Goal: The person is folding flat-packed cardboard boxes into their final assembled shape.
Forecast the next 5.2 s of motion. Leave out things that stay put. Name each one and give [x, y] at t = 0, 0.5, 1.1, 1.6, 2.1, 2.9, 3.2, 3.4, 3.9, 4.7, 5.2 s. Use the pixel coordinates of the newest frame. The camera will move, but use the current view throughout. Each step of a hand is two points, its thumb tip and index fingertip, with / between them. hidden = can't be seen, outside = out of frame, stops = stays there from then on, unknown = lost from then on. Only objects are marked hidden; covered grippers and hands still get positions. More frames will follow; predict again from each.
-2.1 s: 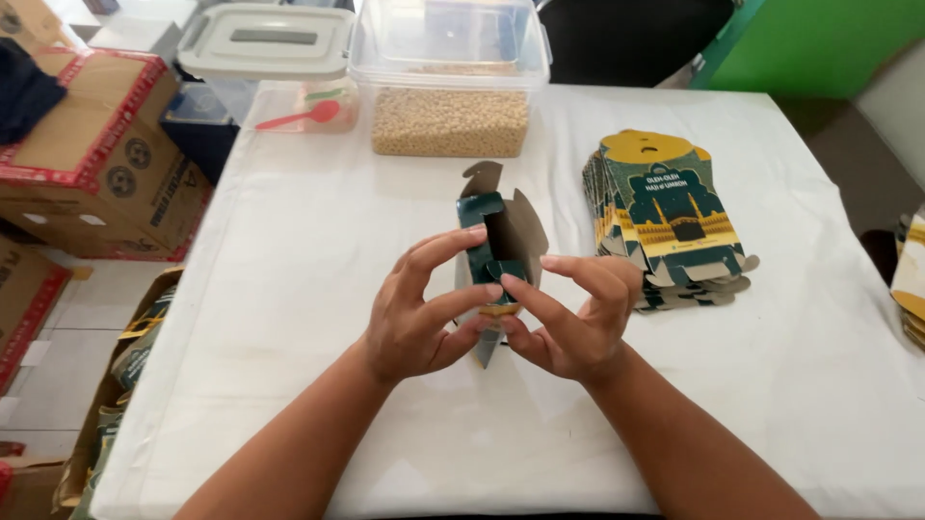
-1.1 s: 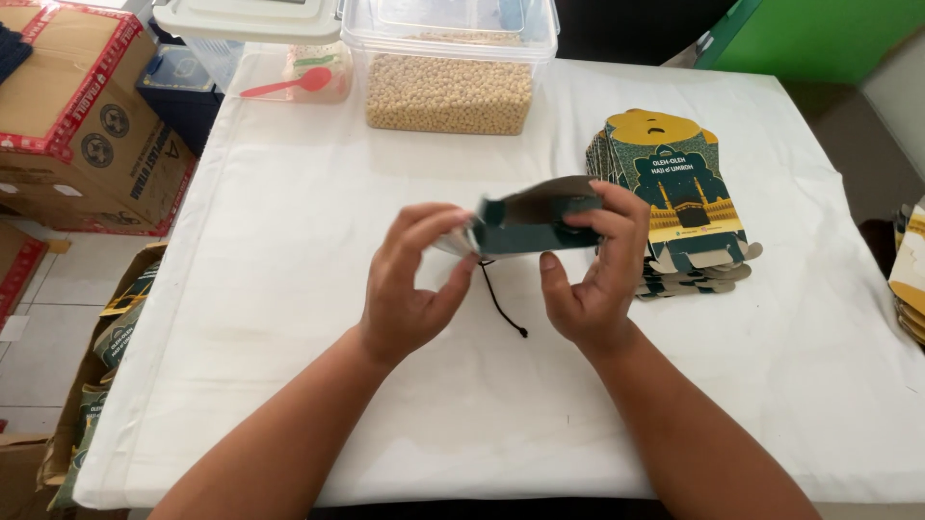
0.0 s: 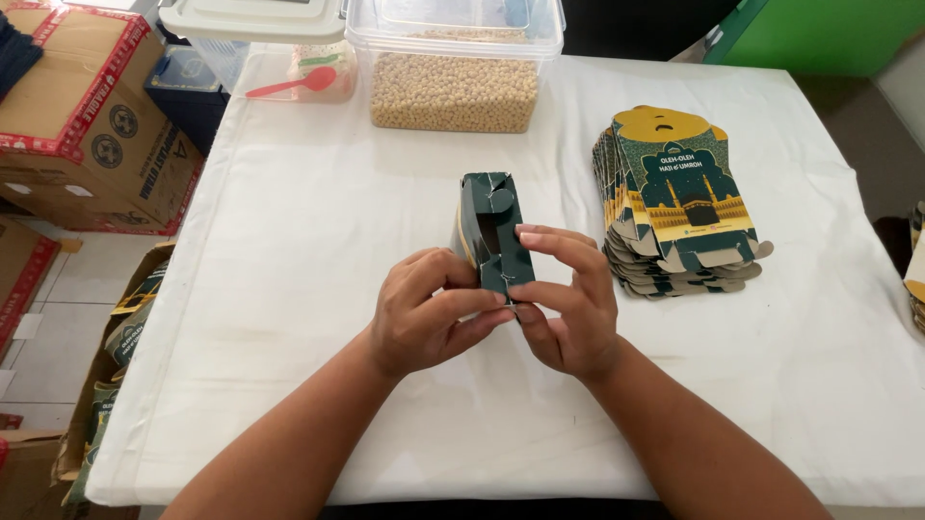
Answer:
green and yellow cardboard gift box: [493, 238] [500, 211] [503, 229] [505, 219] [495, 218] [482, 225] [480, 227] [476, 229] [489, 221] [493, 243] [511, 284]
left hand: [503, 313]/[501, 299] [480, 248]/[454, 202] [487, 254]/[501, 229] [498, 264]/[494, 234] [466, 262]/[515, 224] [499, 271]/[503, 258] [504, 273]/[497, 251] [496, 270]/[489, 265] [489, 261]/[459, 205] [473, 248]/[461, 200] [524, 375]/[509, 238]
right hand: [521, 306]/[513, 291] [529, 340]/[549, 269] [498, 261]/[516, 247] [515, 247]/[527, 254] [545, 248]/[519, 211] [512, 254]/[523, 252] [507, 259]/[512, 247] [501, 267]/[504, 252] [527, 249]/[546, 220] [485, 308]/[524, 241] [553, 380]/[533, 249]

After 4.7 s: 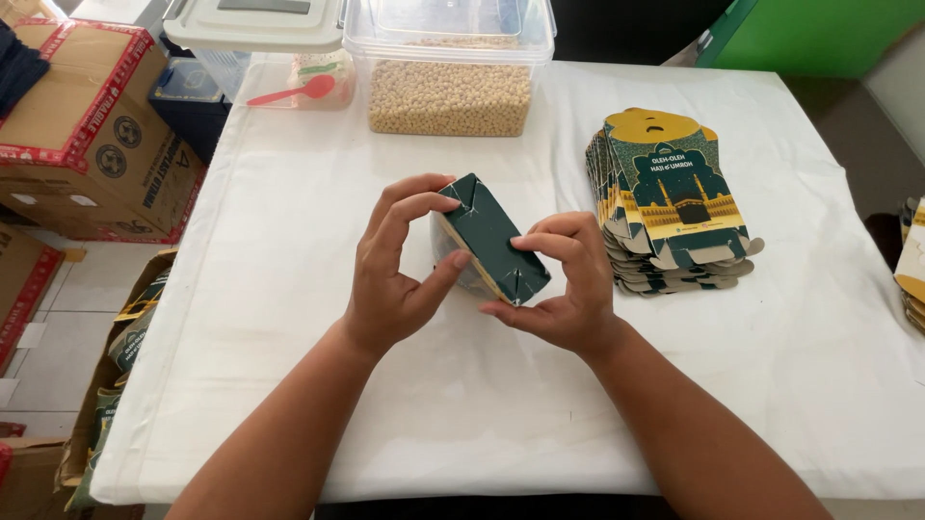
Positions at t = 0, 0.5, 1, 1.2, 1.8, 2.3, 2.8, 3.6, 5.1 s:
green and yellow cardboard gift box: [487, 241] [504, 280] [506, 262] [494, 242] [496, 241] [486, 243] [496, 246] [495, 180] [468, 252]
left hand: [466, 245]/[455, 200] [517, 368]/[501, 236] [508, 335]/[509, 265] [509, 312]/[500, 270] [511, 312]/[484, 238] [434, 249]/[465, 196] [502, 298]/[478, 229] [428, 209]/[408, 176] [484, 268]/[475, 191]
right hand: [480, 305]/[517, 240] [546, 372]/[526, 247] [517, 299]/[528, 237] [503, 286]/[549, 202] [520, 271]/[541, 191] [494, 273]/[535, 200] [492, 283]/[522, 223] [517, 237]/[598, 169] [540, 265]/[514, 233]

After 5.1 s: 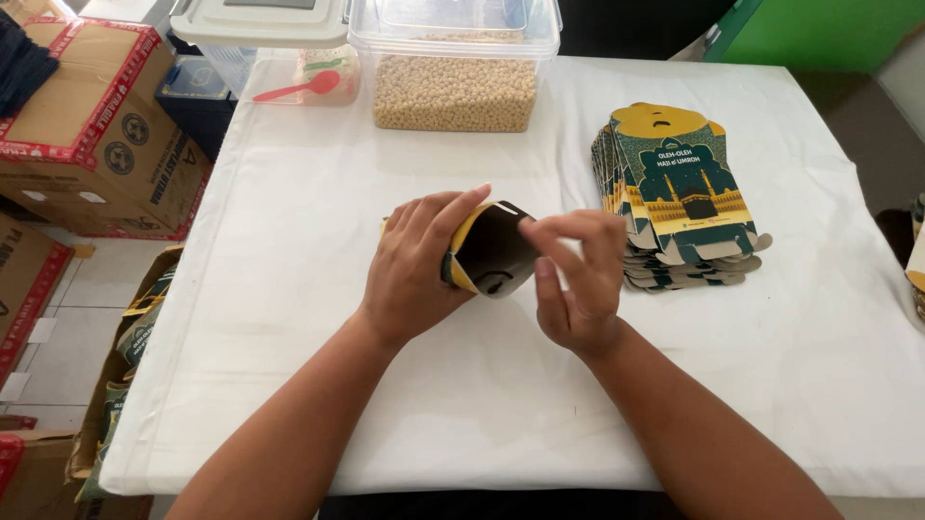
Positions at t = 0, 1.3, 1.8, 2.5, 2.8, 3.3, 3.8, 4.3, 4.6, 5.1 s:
green and yellow cardboard gift box: [474, 248] [488, 247] [488, 248] [492, 253] [484, 212] [492, 206] [208, 202] hidden hidden hidden
left hand: [490, 265]/[481, 186] [478, 244]/[463, 245] [483, 242]/[456, 224] [471, 256]/[484, 206] [472, 216]/[460, 187] [485, 264]/[456, 195] [163, 250]/[100, 220] [66, 344]/[55, 347] [178, 197]/[167, 176] [467, 244]/[462, 209]
right hand: [547, 261]/[521, 228] [492, 255]/[527, 243] [537, 223]/[540, 226] [544, 247]/[487, 208] [519, 212]/[495, 205] [542, 200]/[553, 203] [533, 209]/[499, 229] [522, 218]/[496, 239] [506, 232]/[490, 244] [581, 190]/[587, 180]

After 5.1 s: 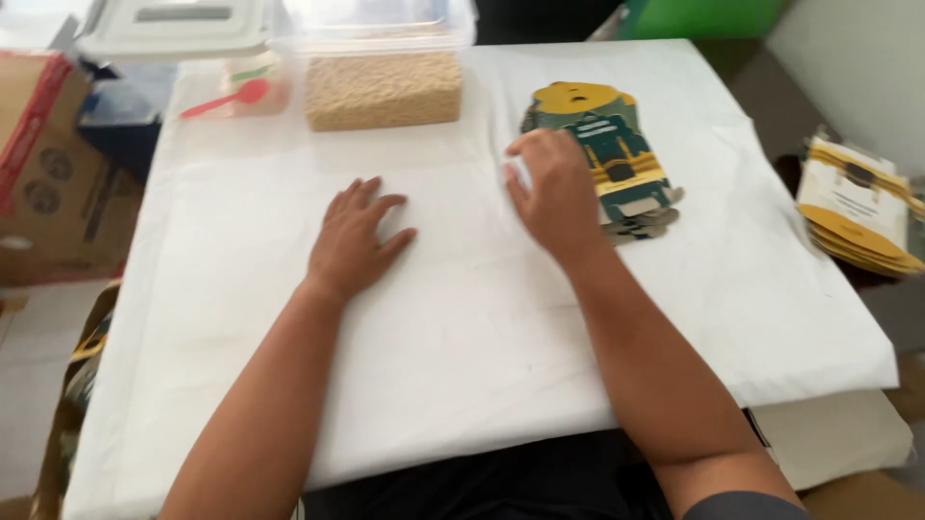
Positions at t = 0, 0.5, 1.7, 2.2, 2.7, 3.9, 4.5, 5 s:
green and yellow cardboard gift box: [607, 152] [586, 132] [425, 169] [435, 181] [440, 209] [451, 198] [447, 198] [440, 193]
left hand: [412, 233]/[404, 201] [411, 228]/[401, 198] [447, 247]/[370, 154] [452, 243]/[372, 151] [420, 233]/[423, 211] [432, 244]/[439, 224] [435, 245]/[441, 233] [417, 245]/[376, 157]
right hand: [506, 166]/[510, 157] [603, 162]/[612, 158] [447, 235]/[428, 167] [461, 201]/[534, 124] [459, 226]/[450, 189] [457, 254]/[466, 222] [449, 244]/[456, 225] [445, 273]/[452, 222]

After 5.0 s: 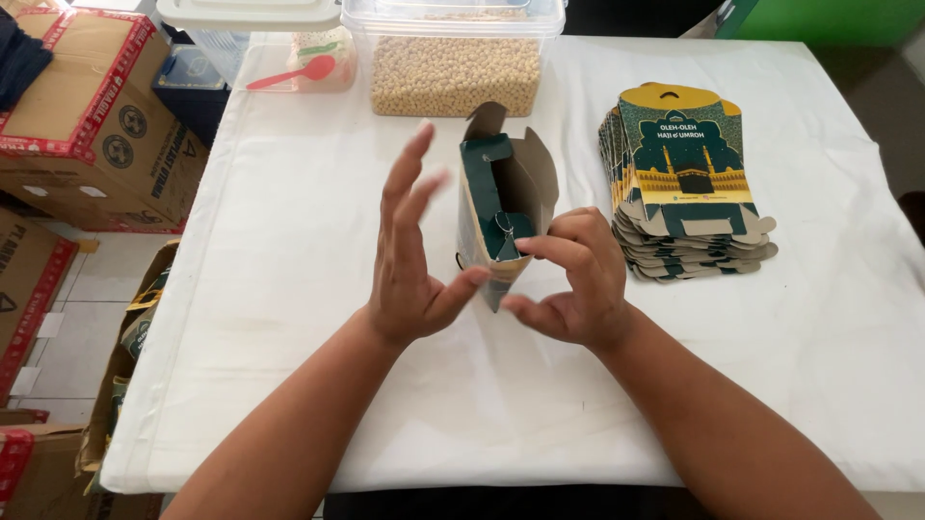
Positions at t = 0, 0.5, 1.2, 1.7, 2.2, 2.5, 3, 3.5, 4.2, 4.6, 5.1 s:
green and yellow cardboard gift box: [504, 202] [520, 203] [516, 233] [514, 227] [505, 206] [497, 204] [502, 198] [500, 203] [510, 206] stops
left hand: [482, 274]/[448, 168] [494, 250]/[475, 187] [519, 310]/[539, 275] [523, 292]/[532, 262] [511, 273]/[508, 255] [513, 279]/[501, 258] [482, 226]/[468, 188] [474, 220]/[473, 187] [482, 228]/[492, 194] [493, 241]/[506, 212] [504, 245]/[492, 218]
right hand: [504, 300]/[519, 243] [568, 215]/[573, 173] [559, 240]/[535, 186] [558, 249]/[539, 185] [523, 277]/[525, 266] [518, 278]/[508, 259] [629, 235]/[643, 188] [564, 197]/[558, 195] [539, 210]/[524, 197] [504, 236]/[521, 229] [509, 236]/[524, 236]

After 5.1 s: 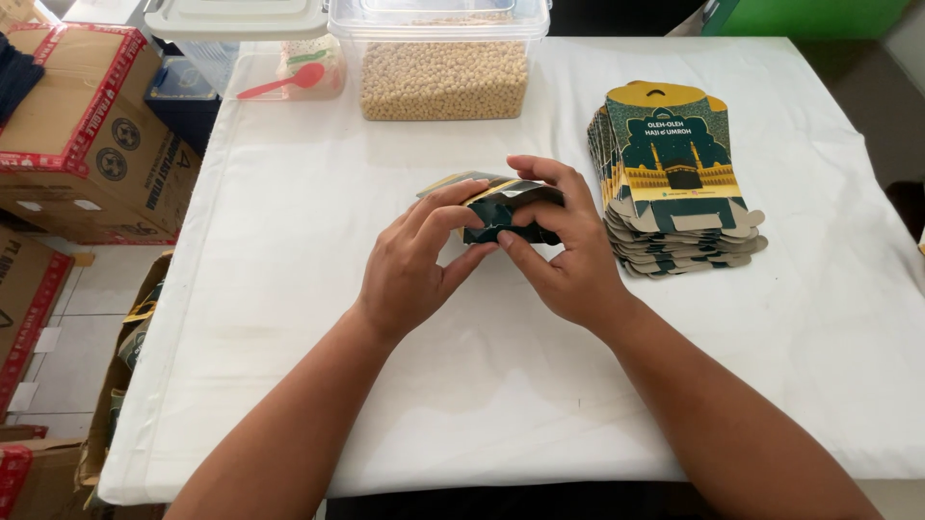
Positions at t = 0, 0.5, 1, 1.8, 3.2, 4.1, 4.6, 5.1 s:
green and yellow cardboard gift box: [499, 209] [484, 215] [474, 220] [473, 223] [483, 200] [477, 215] [503, 241] [500, 228]
left hand: [495, 244]/[482, 218] [479, 233]/[484, 206] [473, 239]/[476, 221] [483, 255]/[483, 224] [469, 229]/[448, 191] [452, 216]/[425, 177] [518, 305]/[502, 211] [511, 287]/[481, 223]
right hand: [499, 235]/[514, 235] [549, 223]/[500, 198] [519, 249]/[495, 227] [501, 245]/[500, 228] [519, 222]/[533, 185] [492, 280]/[508, 228] [563, 301]/[531, 217] [513, 239]/[543, 164]

